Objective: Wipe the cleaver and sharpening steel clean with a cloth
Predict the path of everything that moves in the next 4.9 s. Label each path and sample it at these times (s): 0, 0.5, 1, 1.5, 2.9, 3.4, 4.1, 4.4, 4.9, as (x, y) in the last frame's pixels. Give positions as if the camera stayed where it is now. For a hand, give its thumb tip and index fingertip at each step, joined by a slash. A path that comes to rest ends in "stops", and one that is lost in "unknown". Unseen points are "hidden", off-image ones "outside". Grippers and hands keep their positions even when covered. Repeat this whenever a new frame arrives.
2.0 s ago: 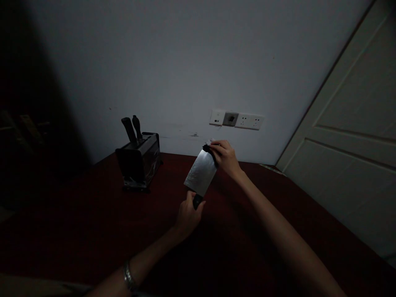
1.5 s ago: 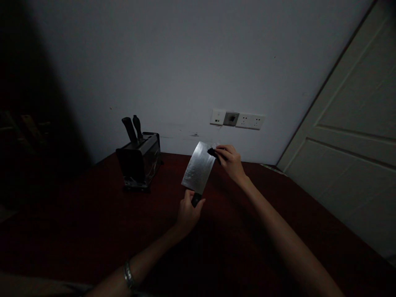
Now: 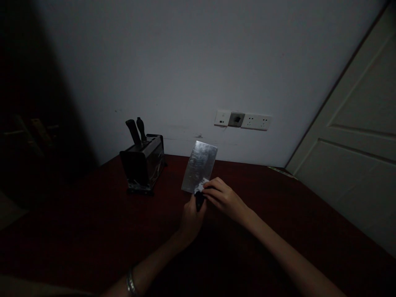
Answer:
steel cleaver with black handle: (199, 171) (201, 173) (201, 171) (193, 165) (208, 176) (211, 178) (214, 176) (215, 177) (215, 170)
black and white cloth: (201, 186) (202, 190) (203, 189) (221, 184) (237, 170) (232, 154) (229, 147) (234, 143) (202, 184)
left hand: (204, 201)/(203, 201) (206, 203)/(204, 202) (205, 202)/(204, 203) (201, 192)/(199, 197) (194, 190)/(198, 202) (195, 194)/(196, 207) (200, 194)/(211, 208) (200, 194)/(203, 210) (199, 193)/(203, 209)
right hand: (207, 197)/(201, 195) (205, 198)/(203, 199) (203, 198)/(200, 199) (222, 182)/(220, 180) (237, 162)/(239, 160) (231, 145)/(230, 145) (223, 143)/(223, 139) (233, 137)/(232, 132) (207, 193)/(200, 194)

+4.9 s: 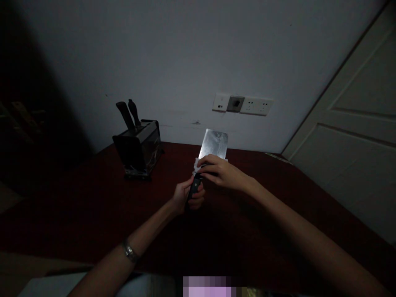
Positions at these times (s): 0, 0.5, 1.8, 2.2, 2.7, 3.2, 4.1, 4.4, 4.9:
steel cleaver with black handle: (211, 153) (211, 154) (201, 154) (192, 147) (184, 144) (178, 151) (144, 89) (128, 89) (125, 94)
black and white cloth: (198, 167) (199, 169) (221, 155) (217, 189) (223, 197) stops
left hand: (196, 176)/(199, 190) (195, 177)/(199, 191) (191, 170)/(198, 181) (191, 160)/(195, 163) (189, 143)/(193, 153) (182, 141)/(189, 154) (185, 216)/(191, 218) (177, 228)/(185, 209) (176, 232)/(184, 213)
right hand: (203, 176)/(197, 176) (202, 179)/(200, 179) (221, 160)/(217, 159) (219, 193)/(213, 188) (214, 178)/(209, 157) (179, 167)/(169, 156) (127, 26)/(137, 26) (109, 22)/(120, 27) (109, 37)/(115, 39)

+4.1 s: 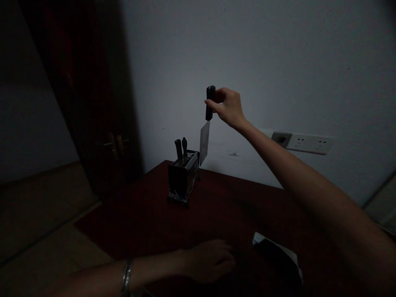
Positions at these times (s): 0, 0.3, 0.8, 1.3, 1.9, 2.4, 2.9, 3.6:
steel cleaver with black handle: (205, 135) (192, 133) (187, 135) (187, 138) (185, 143) (188, 143) (188, 150) (187, 150)
left hand: (236, 267)/(240, 271) (226, 279)/(230, 255) (223, 282)/(229, 260) stops
right hand: (205, 101)/(209, 98) (191, 97)/(196, 97) (187, 103)/(190, 103) (186, 106)/(189, 106) (184, 117)/(187, 117) (185, 139)/(189, 140) (186, 148)/(190, 148) (183, 148)/(188, 148)

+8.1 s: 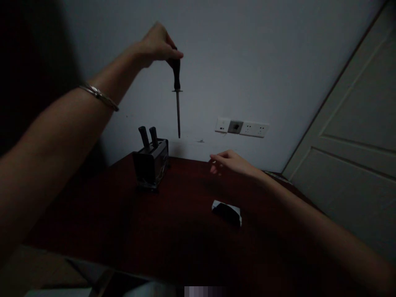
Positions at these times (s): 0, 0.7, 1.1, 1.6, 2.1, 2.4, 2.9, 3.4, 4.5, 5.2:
black and white cloth: (227, 213) (227, 213) (227, 213) (221, 207) (217, 204) (213, 196) (206, 183) (211, 188) (218, 188) (209, 162)
sharpening steel rod with black handle: (178, 93) (212, 148) (211, 163) (217, 164) (220, 177) (220, 181) (211, 185) (211, 184) (217, 186) (211, 195)
left hand: (187, 61)/(181, 60) (216, 153)/(219, 147) (214, 185)/(224, 181) (210, 212)/(222, 207) (220, 211)/(216, 201) (222, 215)/(223, 206) (202, 186)/(203, 181) (205, 187)/(208, 184) (215, 190)/(220, 182) (206, 163)/(209, 157)
right hand: (210, 156)/(211, 167) (217, 156)/(208, 163) (216, 161)/(213, 168) (216, 169)/(212, 175) (223, 181)/(218, 187) (223, 184)/(217, 190) (215, 191)/(210, 198) (214, 193)/(209, 199) (219, 191)/(213, 201) (214, 197)/(208, 208)

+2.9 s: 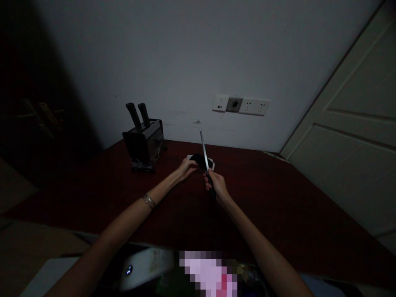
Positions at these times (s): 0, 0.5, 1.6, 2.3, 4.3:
black and white cloth: (200, 162) (206, 165) (213, 165) (204, 141) (214, 159)
sharpening steel rod with black handle: (206, 163) (205, 162) (212, 164) (205, 172) (212, 159)
left hand: (197, 165)/(198, 160) (200, 165)/(202, 162) (210, 167)/(215, 160) (201, 142)/(204, 136) (211, 157)/(211, 148)
right hand: (209, 168)/(204, 175) (208, 170)/(204, 177) (214, 168)/(208, 178) (208, 174)/(202, 185) (213, 166)/(208, 175)

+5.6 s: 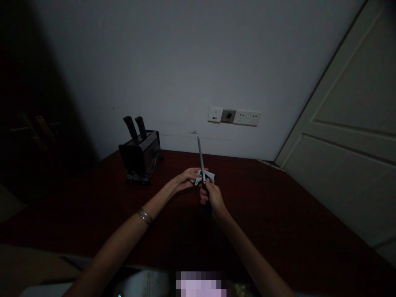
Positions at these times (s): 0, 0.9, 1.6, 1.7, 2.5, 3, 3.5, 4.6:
black and white cloth: (205, 177) (207, 171) (188, 145) (185, 146) (194, 174) (205, 180) (211, 172) (199, 156)
sharpening steel rod with black handle: (203, 172) (205, 174) (199, 184) (200, 182) (205, 174) (203, 174) (209, 170) (210, 172)
left hand: (200, 180)/(207, 170) (207, 168)/(206, 160) (189, 144)/(187, 142) (184, 144)/(183, 142) (190, 171)/(193, 169) (205, 182)/(210, 175) (210, 169)/(207, 160) (197, 151)/(198, 150)
right hand: (206, 176)/(201, 186) (205, 176)/(202, 186) (201, 187)/(198, 197) (200, 187)/(199, 196) (209, 181)/(210, 188) (206, 181)/(209, 187) (210, 176)/(212, 183) (213, 178)/(214, 185)

